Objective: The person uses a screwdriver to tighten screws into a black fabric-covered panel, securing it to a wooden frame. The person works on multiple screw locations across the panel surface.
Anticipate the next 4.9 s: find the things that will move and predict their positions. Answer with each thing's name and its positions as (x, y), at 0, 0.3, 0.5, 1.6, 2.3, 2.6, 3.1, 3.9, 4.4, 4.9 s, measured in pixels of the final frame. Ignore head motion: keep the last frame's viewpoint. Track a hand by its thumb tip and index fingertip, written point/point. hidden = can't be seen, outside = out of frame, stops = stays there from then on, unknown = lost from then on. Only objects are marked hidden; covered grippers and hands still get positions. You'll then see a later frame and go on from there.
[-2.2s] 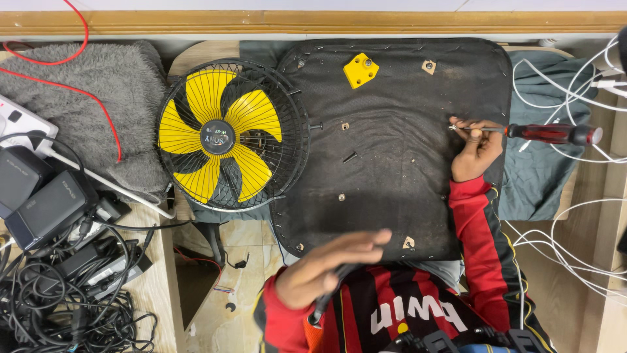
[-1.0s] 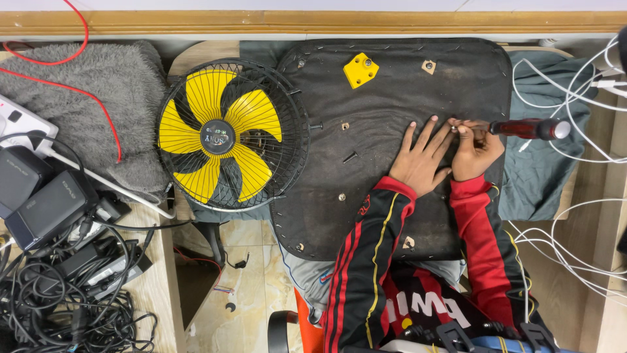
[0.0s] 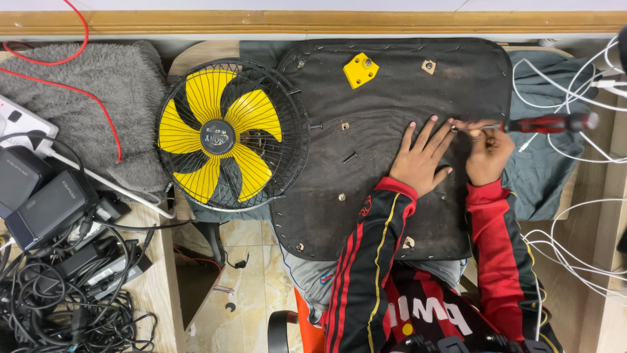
red and black screwdriver: (531, 125) (536, 131) (531, 128) (517, 123) (529, 126) (529, 131) (521, 140) (458, 173) (458, 174) (436, 168)
left hand: (450, 170)/(452, 129) (450, 170)/(453, 128) (450, 170)/(453, 128) (408, 156)/(404, 128) (367, 157)/(362, 130) (358, 157)/(360, 132) (358, 154)/(355, 134) (365, 152)/(351, 125) (367, 153)/(351, 113) (372, 147)/(354, 106)
right hand: (474, 125)/(474, 126) (479, 125)/(478, 127) (477, 125)/(478, 128) (473, 126)/(464, 126) (468, 123)/(473, 124) (470, 125)/(473, 126) (466, 126)/(469, 130) (452, 136)/(457, 136) (450, 137)/(449, 137) (462, 143)/(450, 137)

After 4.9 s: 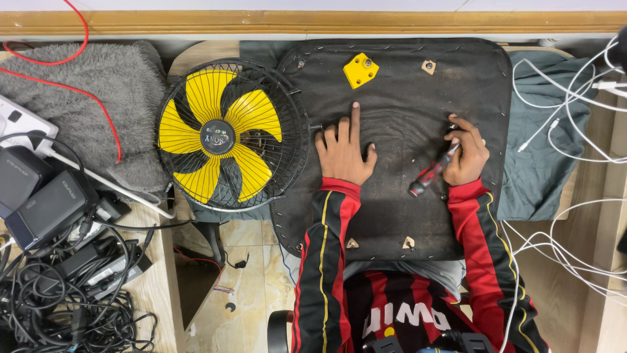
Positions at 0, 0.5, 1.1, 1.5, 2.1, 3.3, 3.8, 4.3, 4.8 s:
red and black screwdriver: (436, 168) (424, 147) (425, 152) (427, 161) (431, 159) (438, 158) (436, 189) (422, 174) (410, 173)
black screw: hidden hidden hidden hidden hidden hidden (355, 184) (340, 137) (346, 137)
left hand: (372, 146)/(353, 105) (373, 159)/(355, 124) (371, 181)/(356, 146) (374, 192)/(360, 156) (376, 203)/(369, 164) (377, 209)/(377, 170) (360, 188)/(351, 181) (337, 139)/(337, 133) (349, 140)/(347, 132)
right hand: (462, 143)/(450, 136) (441, 144)/(440, 133) (444, 142)/(442, 132) (445, 150)/(443, 140) (446, 145)/(446, 139) (465, 144)/(456, 134) (447, 161)/(444, 150) (385, 150)/(366, 158) (374, 144)/(367, 142)

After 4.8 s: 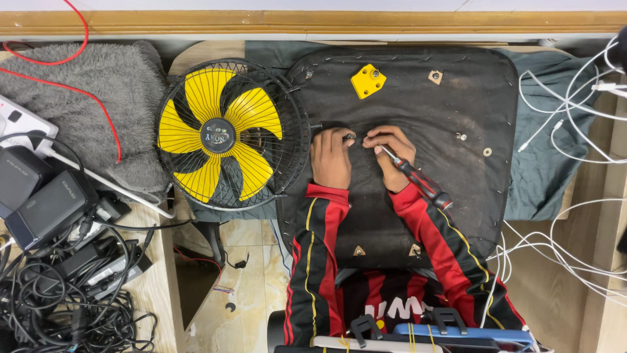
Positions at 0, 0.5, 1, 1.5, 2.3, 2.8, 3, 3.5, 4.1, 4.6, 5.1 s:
red and black screwdriver: (411, 174) (406, 171) (413, 162) (427, 138) (429, 138) (435, 142) (435, 140) (433, 139) (407, 122) (399, 126) (394, 126)
left hand: (351, 140)/(348, 132) (355, 142)/(352, 134) (349, 142)/(348, 134) (346, 142)/(345, 134) (338, 139)/(341, 132) (340, 141)/(344, 132) (348, 143)/(350, 135) stops
right hand: (375, 144)/(369, 142) (371, 146)/(369, 143) (377, 145)/(377, 141) (384, 143)/(384, 141) (385, 142)/(386, 139) (392, 139)/(397, 135) (392, 139)/(397, 135) (389, 141)/(394, 137) (369, 134)/(374, 131) (363, 136)/(364, 135) (363, 136)/(362, 136)

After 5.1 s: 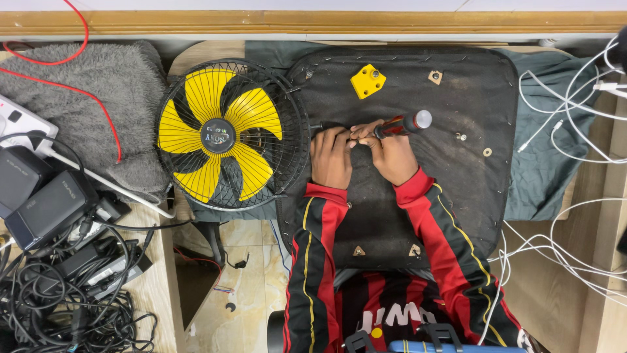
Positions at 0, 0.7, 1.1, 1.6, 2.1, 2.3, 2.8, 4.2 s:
red and black screwdriver: (394, 126) (384, 121) (376, 123) (382, 121) (369, 125) (379, 127) (384, 122) (385, 115)
left hand: (352, 142)/(350, 133) (350, 142)/(335, 109) (353, 142)/(336, 110) (354, 140)/(338, 111) (353, 139)/(344, 114) stops
right hand: (363, 137)/(363, 136) (359, 135)/(354, 128) (358, 136)/(359, 129) stops

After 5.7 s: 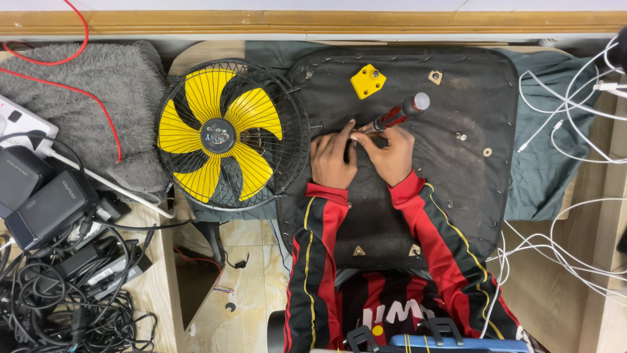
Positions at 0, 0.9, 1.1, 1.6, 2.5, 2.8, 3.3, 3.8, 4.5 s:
red and black screwdriver: (389, 119) (396, 122) (380, 137) (384, 123) (376, 118) (373, 123) (387, 126) (381, 128) (368, 129)
left hand: (352, 144)/(352, 121) (359, 142)/(345, 117) (356, 142)/(349, 124) (357, 143)/(352, 134) (355, 141)/(349, 131) (353, 144)/(348, 130) (355, 142)/(335, 111) stops

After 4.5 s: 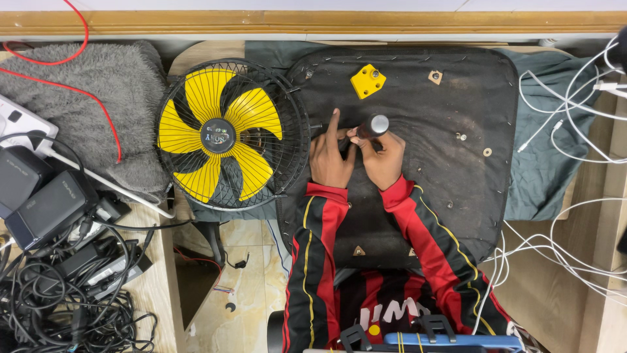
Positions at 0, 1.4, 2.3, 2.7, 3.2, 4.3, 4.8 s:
red and black screwdriver: (368, 129) (348, 131) (368, 143) (387, 123) (382, 136) (369, 128) (370, 129)
left hand: (353, 144)/(333, 111) (353, 142)/(341, 118) (346, 144)/(349, 116) stops

